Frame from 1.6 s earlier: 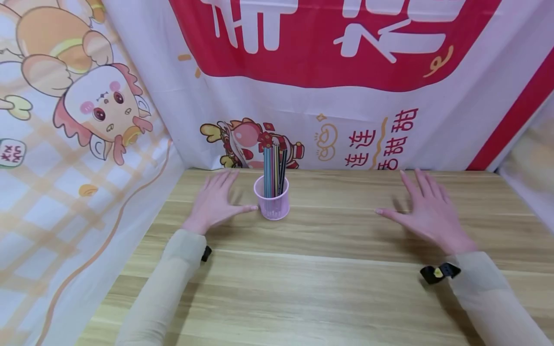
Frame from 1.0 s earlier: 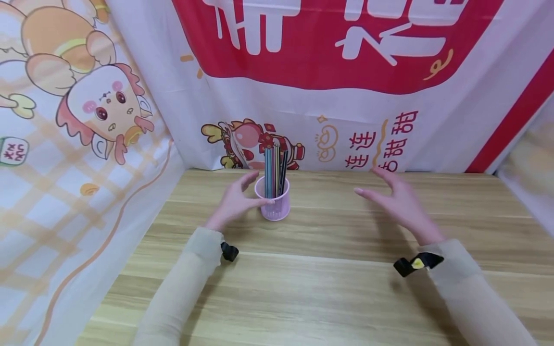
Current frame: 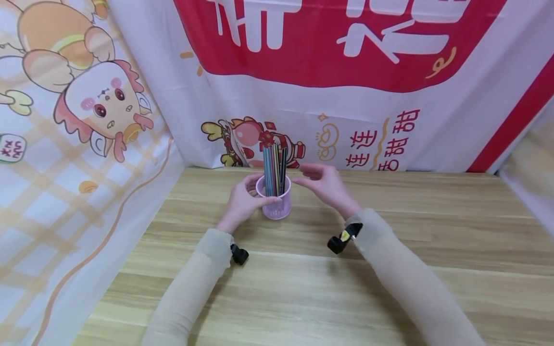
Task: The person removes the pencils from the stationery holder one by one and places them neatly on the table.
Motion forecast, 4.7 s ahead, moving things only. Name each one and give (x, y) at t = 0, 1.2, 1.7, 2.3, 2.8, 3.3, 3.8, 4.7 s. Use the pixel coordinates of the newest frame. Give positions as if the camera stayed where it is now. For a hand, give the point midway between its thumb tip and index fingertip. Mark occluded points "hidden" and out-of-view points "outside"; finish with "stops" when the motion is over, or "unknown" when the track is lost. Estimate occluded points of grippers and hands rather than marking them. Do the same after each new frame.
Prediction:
black pencil: hidden (283, 172) (286, 164) (301, 147) (312, 157) (314, 169) (305, 196) (300, 210)
right hand: (292, 172) (280, 170) (282, 160) (297, 144) (308, 150) (312, 161) (302, 183) (297, 198)

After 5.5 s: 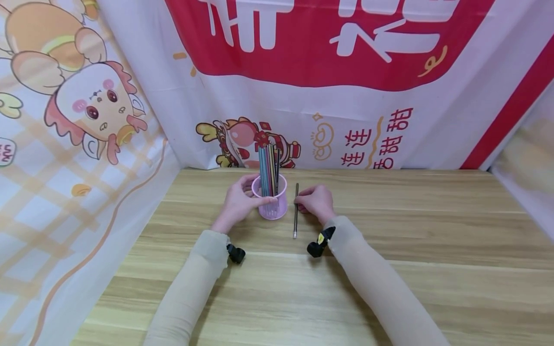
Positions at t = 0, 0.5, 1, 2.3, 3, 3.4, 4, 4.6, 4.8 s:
black pencil: hidden hidden hidden (278, 172) (278, 173) (280, 171) (284, 169) (293, 159) (298, 155)
right hand: (292, 198) (290, 183) (282, 170) (273, 171) (274, 170) (276, 168) (280, 164) (291, 150) (297, 147)

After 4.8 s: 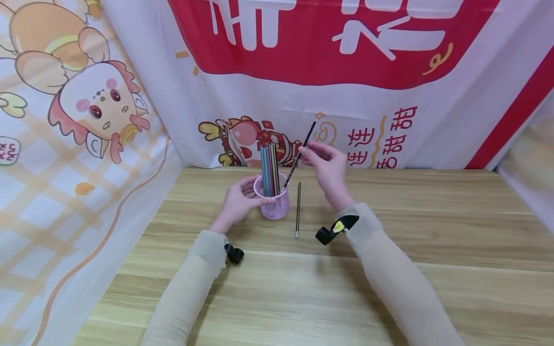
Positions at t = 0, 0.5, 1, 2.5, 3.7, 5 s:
black pencil: (300, 155) (306, 155) (313, 168) (307, 210) stops
right hand: (299, 146) (305, 145) (312, 154) (302, 194) (301, 194) (287, 169)

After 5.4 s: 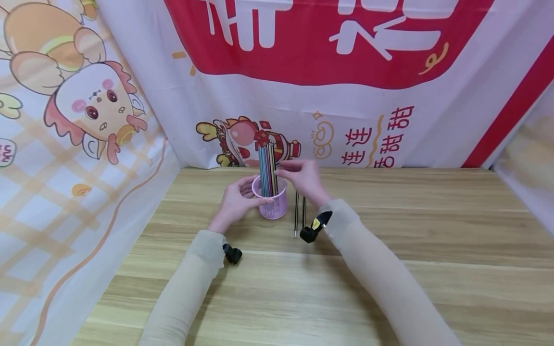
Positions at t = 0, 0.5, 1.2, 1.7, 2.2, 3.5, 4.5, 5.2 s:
black pencil: (275, 170) (275, 170) (275, 170) (278, 166) (282, 159) (306, 154) (311, 188) (313, 207)
right hand: (274, 167) (271, 169) (271, 168) (274, 164) (277, 154) (303, 148) (309, 173) (309, 194)

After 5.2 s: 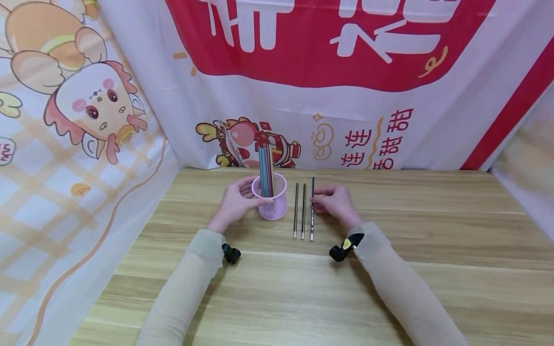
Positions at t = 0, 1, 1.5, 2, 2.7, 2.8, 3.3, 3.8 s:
right hand: (308, 195) (307, 199) (307, 194) (299, 166) (275, 159) (273, 161) (268, 168) (266, 171)

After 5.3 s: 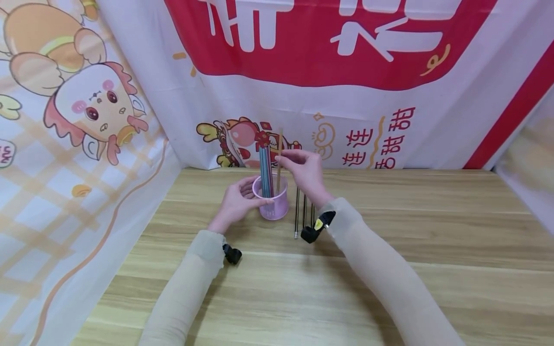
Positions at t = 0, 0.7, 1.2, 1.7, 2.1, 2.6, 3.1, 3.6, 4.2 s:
tan wooden pencil: (280, 161) (309, 151) (321, 164) (322, 190) (324, 207) (321, 212) stops
right hand: (275, 154) (306, 141) (317, 151) (318, 176) (318, 194) (316, 199) stops

